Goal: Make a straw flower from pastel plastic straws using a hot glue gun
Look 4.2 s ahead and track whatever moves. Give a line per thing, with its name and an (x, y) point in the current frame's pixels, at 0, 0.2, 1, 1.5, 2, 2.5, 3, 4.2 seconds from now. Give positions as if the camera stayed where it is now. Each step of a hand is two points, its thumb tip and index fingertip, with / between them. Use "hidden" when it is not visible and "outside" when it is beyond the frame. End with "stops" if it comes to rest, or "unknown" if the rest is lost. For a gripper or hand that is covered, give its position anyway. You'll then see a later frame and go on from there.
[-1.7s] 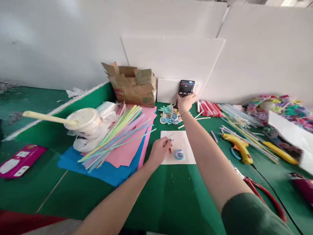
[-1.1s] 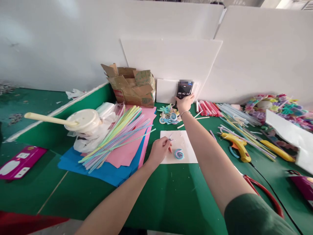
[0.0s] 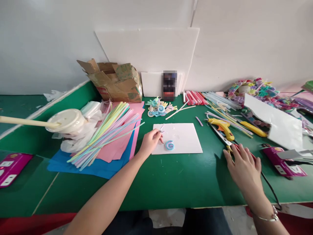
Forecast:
short lilac straw piece: (161, 129) (161, 127) (171, 132) (174, 135) (176, 138) (175, 139) (174, 138) (174, 135)
left hand: (161, 132)/(161, 138) (161, 131)/(162, 137) (170, 134)/(170, 142) (173, 136)/(171, 144) (176, 140)/(174, 148) (174, 140)/(172, 144) (172, 139)/(170, 144) (171, 138)/(170, 142)
right hand: (226, 151)/(228, 143) (204, 133)/(204, 144) (174, 137)/(171, 134) (175, 137)/(176, 138) (176, 139)/(175, 138) (177, 136)/(177, 137) (176, 136)/(177, 137) (175, 136)/(175, 136)

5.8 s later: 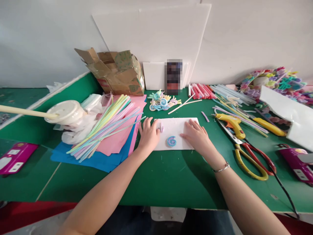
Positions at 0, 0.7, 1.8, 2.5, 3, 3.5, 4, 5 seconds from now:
long lilac straw: (238, 117) (238, 117) (238, 117) (238, 118) (211, 108) (176, 126) (184, 124) (180, 123)
left hand: (156, 129)/(159, 121) (156, 129)/(158, 121) (155, 128)/(157, 121) (155, 125)/(157, 119) (160, 123)/(164, 117) (176, 137)/(179, 136) (180, 143)/(181, 143) (178, 138)/(177, 141)
right hand: (182, 133)/(183, 124) (181, 132)/(183, 123) (201, 125)/(208, 120) (227, 112)/(229, 117) (213, 106)/(210, 106) (181, 130)/(175, 129) (184, 128)/(177, 129) (179, 126)/(177, 129)

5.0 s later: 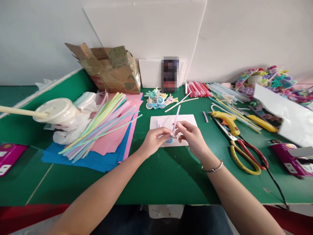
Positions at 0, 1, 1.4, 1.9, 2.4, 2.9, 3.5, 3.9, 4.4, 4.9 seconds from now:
long lilac straw: (176, 120) (186, 110) (191, 118) (193, 122) (194, 119) (195, 119) (191, 115) (188, 115) stops
left hand: (175, 136)/(173, 139) (173, 130)/(170, 137) (174, 131)/(170, 132) (169, 134)/(167, 141) (170, 130)/(171, 141) (173, 132)/(168, 142) (171, 132)/(170, 142) (171, 136)/(169, 143) (169, 136)/(168, 143) (170, 134)/(169, 140)
right hand: (176, 124)/(174, 127) (171, 130)/(171, 132) (171, 131)/(172, 134) (174, 126)/(174, 129) (174, 128)/(174, 131) (173, 130)/(174, 133) (174, 128)/(173, 131) (175, 126)/(174, 130) (176, 125)/(173, 129) (171, 130)/(169, 133)

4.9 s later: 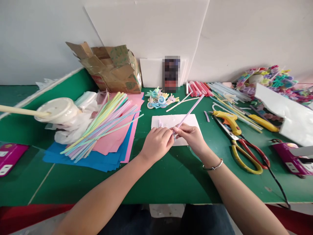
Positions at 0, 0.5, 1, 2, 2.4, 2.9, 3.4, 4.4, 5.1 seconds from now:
long lilac straw: (189, 113) (186, 110) (191, 112) (178, 142) (168, 145) (163, 144) (160, 149) (172, 144) (169, 129)
left hand: (172, 134)/(170, 139) (169, 132)/(169, 139) (171, 133)/(169, 139) (160, 123)/(161, 127) (162, 125)/(164, 128) (165, 126)/(169, 128) (171, 125)/(175, 125) (172, 128)/(169, 126) (172, 127)/(167, 126)
right hand: (173, 129)/(171, 132) (182, 122)/(179, 122) (181, 122)/(179, 126) (178, 124)/(172, 125) (166, 140)/(168, 139) (164, 140)/(165, 140) (171, 129)/(168, 133) (171, 130)/(168, 134) (172, 133)/(166, 131)

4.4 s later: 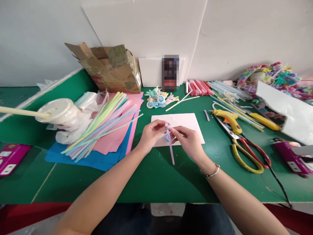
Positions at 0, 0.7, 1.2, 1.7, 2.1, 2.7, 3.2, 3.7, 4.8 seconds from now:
long lilac straw: (171, 144) (168, 129) (170, 128) (166, 150) (172, 124) (167, 138) (173, 130) (167, 142) (180, 133)
left hand: (171, 127)/(168, 126) (171, 127)/(166, 126) (170, 126)/(168, 125) (172, 128)/(167, 126) (170, 128)/(168, 128) (169, 130)/(170, 131) (173, 131)/(172, 135) (175, 132)/(174, 135) (175, 137)/(179, 138)
right hand: (170, 130)/(167, 134) (171, 133)/(165, 131) (171, 132)/(167, 131) (169, 131)/(169, 132) (175, 123)/(175, 125) (173, 126)/(171, 127) (176, 125)/(174, 124) (177, 125)/(177, 126) (180, 126)/(180, 131)

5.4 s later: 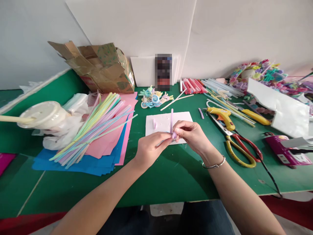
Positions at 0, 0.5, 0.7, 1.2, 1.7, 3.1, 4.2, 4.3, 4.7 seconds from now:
long lilac straw: (172, 123) (172, 116) (170, 116) (172, 118) (172, 119) (169, 117) (168, 118) (169, 118) (173, 121)
left hand: (173, 139)/(176, 140) (172, 135)/(169, 134) (171, 134)/(167, 133) (169, 135)/(164, 133) (169, 136)/(167, 131) (168, 132)/(169, 131) (168, 132)/(168, 134) (168, 133)/(168, 135) (160, 127)/(166, 123)
right hand: (175, 130)/(174, 133) (171, 130)/(171, 129) (170, 129)/(172, 127) (168, 131)/(172, 126) (166, 132)/(170, 128) (168, 127)/(169, 129) (166, 130)/(167, 128) (165, 131)/(167, 129) (167, 130)/(167, 131)

